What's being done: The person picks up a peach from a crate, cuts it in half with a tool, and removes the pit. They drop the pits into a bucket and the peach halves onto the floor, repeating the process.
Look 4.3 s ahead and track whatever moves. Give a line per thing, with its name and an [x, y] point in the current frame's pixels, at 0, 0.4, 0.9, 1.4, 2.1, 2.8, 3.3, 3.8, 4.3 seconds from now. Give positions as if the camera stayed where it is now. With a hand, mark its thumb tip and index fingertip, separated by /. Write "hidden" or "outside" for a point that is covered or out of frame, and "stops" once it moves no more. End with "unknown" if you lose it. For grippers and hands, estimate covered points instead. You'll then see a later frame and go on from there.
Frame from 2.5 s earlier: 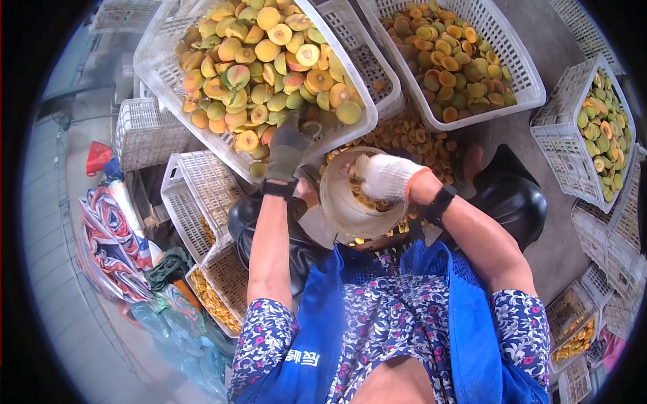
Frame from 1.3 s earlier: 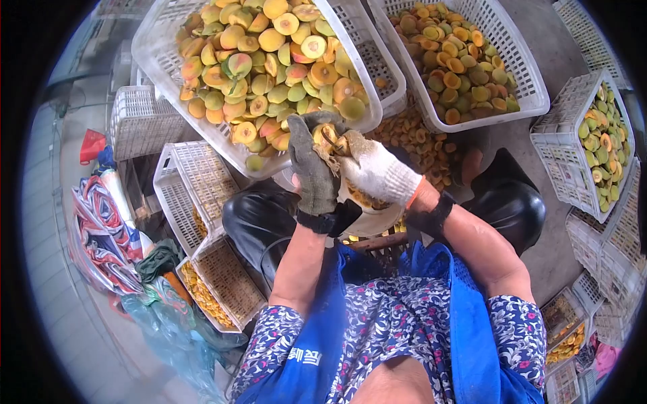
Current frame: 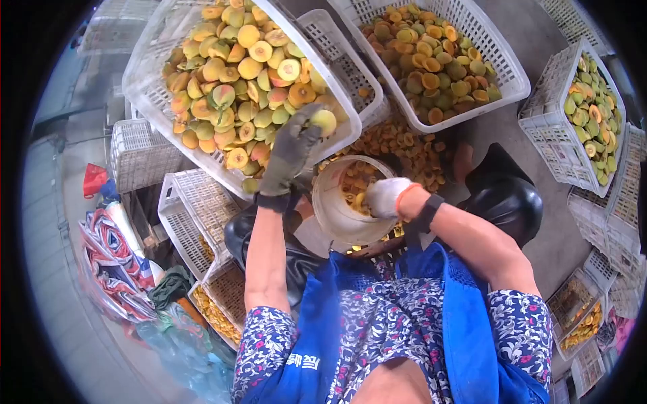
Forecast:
metal pitting tool: [362, 202] [310, 132] [302, 117] [288, 150] [295, 171] [362, 204] [355, 204] [320, 169] [314, 168]
yellow-green peach half: [322, 123] [304, 149] [264, 158] [271, 152] [282, 167] [264, 181] hidden hidden hidden
red-blushed peach half: hidden hidden hidden hidden hidden [299, 139] [305, 141] [299, 156] [291, 162]
left hand: [327, 133]/[323, 108] [300, 156]/[289, 136] [247, 169]/[269, 151] [262, 164]/[268, 145] [256, 150]/[280, 150] [239, 166]/[264, 167] [305, 149]/[296, 135] [279, 150]/[295, 134] [265, 157]/[286, 144]
right hand: [372, 208]/[371, 204] [310, 162]/[314, 117] [312, 145]/[301, 133] [304, 174]/[298, 168] [305, 191]/[305, 184] [371, 208]/[375, 206] [368, 217]/[372, 215] [325, 186]/[324, 173] [332, 191]/[321, 185]

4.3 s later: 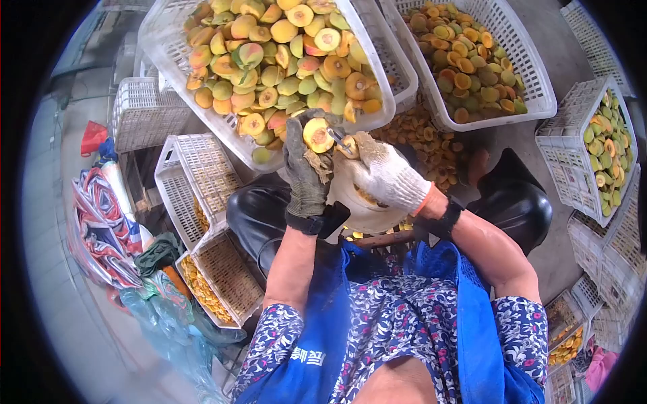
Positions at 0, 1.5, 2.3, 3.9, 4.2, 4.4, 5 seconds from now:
metal pitting tool: [343, 144] [378, 185] [359, 100] [333, 180] [347, 178] [380, 187] [356, 123]
red-blushed peach half: [318, 134] [318, 99] hidden hidden hidden hidden hidden
orange-yellow peach half: hidden hidden [339, 88] [321, 176] [326, 166] [318, 85] hidden
left hand: [294, 124]/[317, 114] [275, 83]/[311, 85] [340, 94]/[335, 82] [304, 145]/[330, 163] [311, 139]/[333, 151] [264, 83]/[294, 71] [314, 111]/[312, 100]
right hand: [358, 172]/[348, 164] [388, 195]/[389, 191] [374, 132]/[374, 130] [339, 206]/[334, 194] [374, 210]/[362, 206] [392, 196]/[394, 191] [357, 146]/[359, 130]

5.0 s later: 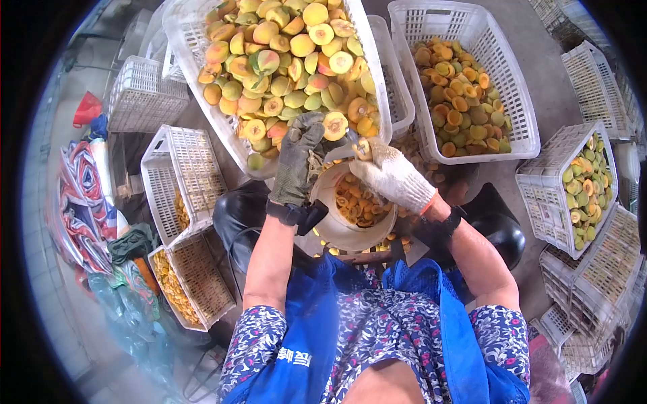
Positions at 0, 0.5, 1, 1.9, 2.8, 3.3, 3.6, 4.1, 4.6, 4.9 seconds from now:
metal pitting tool: [358, 145] [357, 141] [347, 151] [340, 180] hidden hidden hidden [364, 167] [367, 131] [373, 131]
yellow peach half: [335, 125] [345, 133] [339, 141] [342, 173] [439, 97] hidden hidden hidden hidden hidden
left hand: [322, 128]/[321, 117] [340, 141]/[336, 120] [323, 133]/[339, 120] [338, 147]/[351, 159] [334, 76]/[340, 51] [336, 77]/[342, 58] [342, 80]/[350, 57] [323, 102]/[328, 98] [332, 122]/[338, 105] [348, 129]/[348, 105]
right hand: [357, 167]/[359, 152] [356, 170]/[361, 157] [347, 170]/[348, 161] [349, 198]/[355, 199] [369, 212]/[364, 209] [355, 201]/[347, 190] [364, 198]/[364, 193] [368, 185]/[367, 179] [369, 164]/[365, 152] [367, 157]/[376, 140]

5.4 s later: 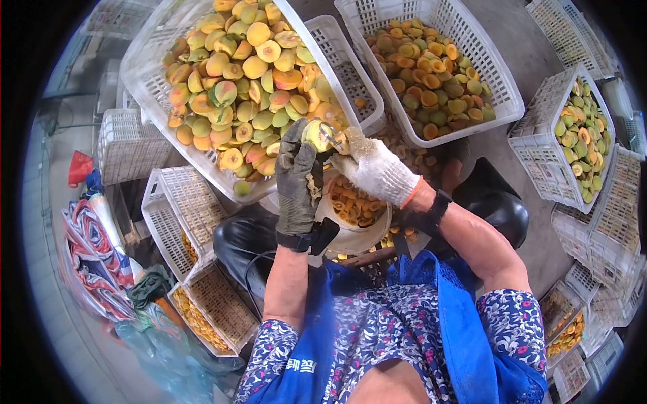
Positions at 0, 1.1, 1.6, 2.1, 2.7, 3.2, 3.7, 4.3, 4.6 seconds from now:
metal pitting tool: [335, 138] [329, 181] [322, 202] [348, 206] [353, 193] [328, 167] [339, 167] [323, 172] [331, 173]
green peach half: [317, 135] [321, 174] [313, 191] [347, 69] hidden hidden hidden hidden hidden
large yellow peach half: hidden hidden hidden hidden [302, 128] [272, 157] [260, 165] [261, 171] [260, 170]
left hand: [309, 145]/[304, 123] [302, 144]/[322, 158] [291, 159]/[312, 175] [291, 93]/[300, 87] [306, 127]/[298, 116] [253, 171]/[266, 155] [251, 173]/[261, 169] [253, 188]/[255, 166] [248, 185]/[251, 164]
right hand: [336, 166]/[342, 149] [336, 199]/[332, 197] [329, 221]/[325, 220] [360, 211]/[363, 210] [367, 206]/[364, 199] [345, 185]/[347, 171] [348, 177]/[351, 166] [343, 186]/[336, 176] [339, 183]/[342, 169]

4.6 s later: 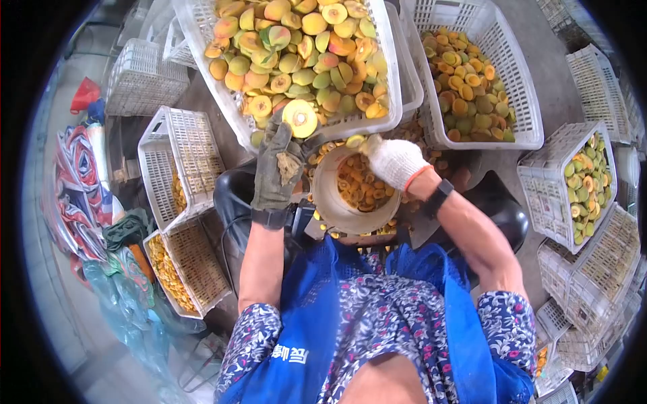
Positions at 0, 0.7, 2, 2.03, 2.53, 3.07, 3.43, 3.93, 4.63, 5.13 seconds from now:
metal pitting tool: [361, 144] [356, 141] [340, 142] [338, 141] [358, 124] [352, 134] [345, 152] [372, 190] [373, 181] [371, 191]
large yellow peach half: [299, 118] [301, 121] [299, 137] [301, 136] [341, 116] [344, 121] [337, 141] hidden hidden hidden
left hand: [285, 129]/[290, 110] [284, 129]/[294, 110] [288, 150]/[293, 117] [290, 149]/[295, 116] [338, 130]/[328, 102] [327, 104]/[348, 102] [338, 128]/[337, 119] [342, 145]/[340, 155] [386, 114]/[379, 105] [358, 139]/[355, 141]
right hand: [367, 157]/[373, 144] [362, 162]/[368, 151] [348, 175]/[343, 164] [348, 173]/[344, 163] [359, 155]/[363, 139] [358, 156]/[357, 148] [356, 166]/[352, 156] [379, 201]/[378, 199] [381, 191]/[380, 187] [384, 196]/[383, 195]

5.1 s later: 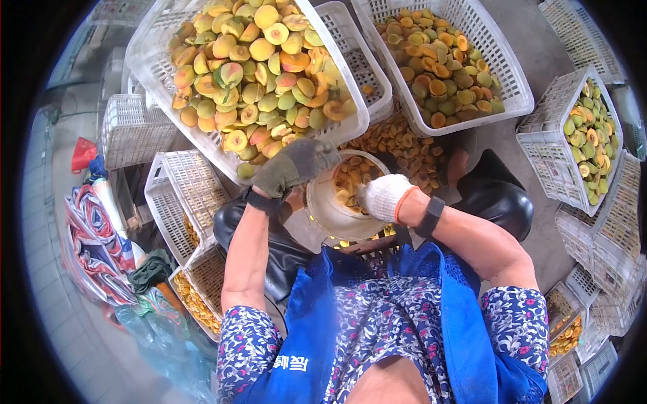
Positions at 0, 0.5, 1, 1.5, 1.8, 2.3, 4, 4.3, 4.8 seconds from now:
metal pitting tool: [356, 200] [359, 196] [337, 129] [335, 124] [339, 123] [329, 132] [338, 191] [360, 209] [360, 188]
orange peach half: hidden hidden [302, 120] [312, 118] [325, 116] [308, 130] [322, 183] [285, 173] hidden
left hand: [329, 153]/[328, 155] [334, 113]/[332, 102] [283, 121]/[293, 108] [299, 130]/[296, 107] [315, 127]/[312, 107] [305, 138]/[303, 119] [321, 151]/[337, 167] [265, 154]/[285, 154] [308, 94]/[307, 88]
right hand: [369, 203]/[370, 201] [370, 199]/[370, 195] [341, 161]/[341, 140] [344, 157]/[340, 146] [345, 155]/[345, 146] [345, 156]/[343, 149] [346, 209]/[352, 207] [374, 215]/[378, 210] [373, 198]/[373, 194]

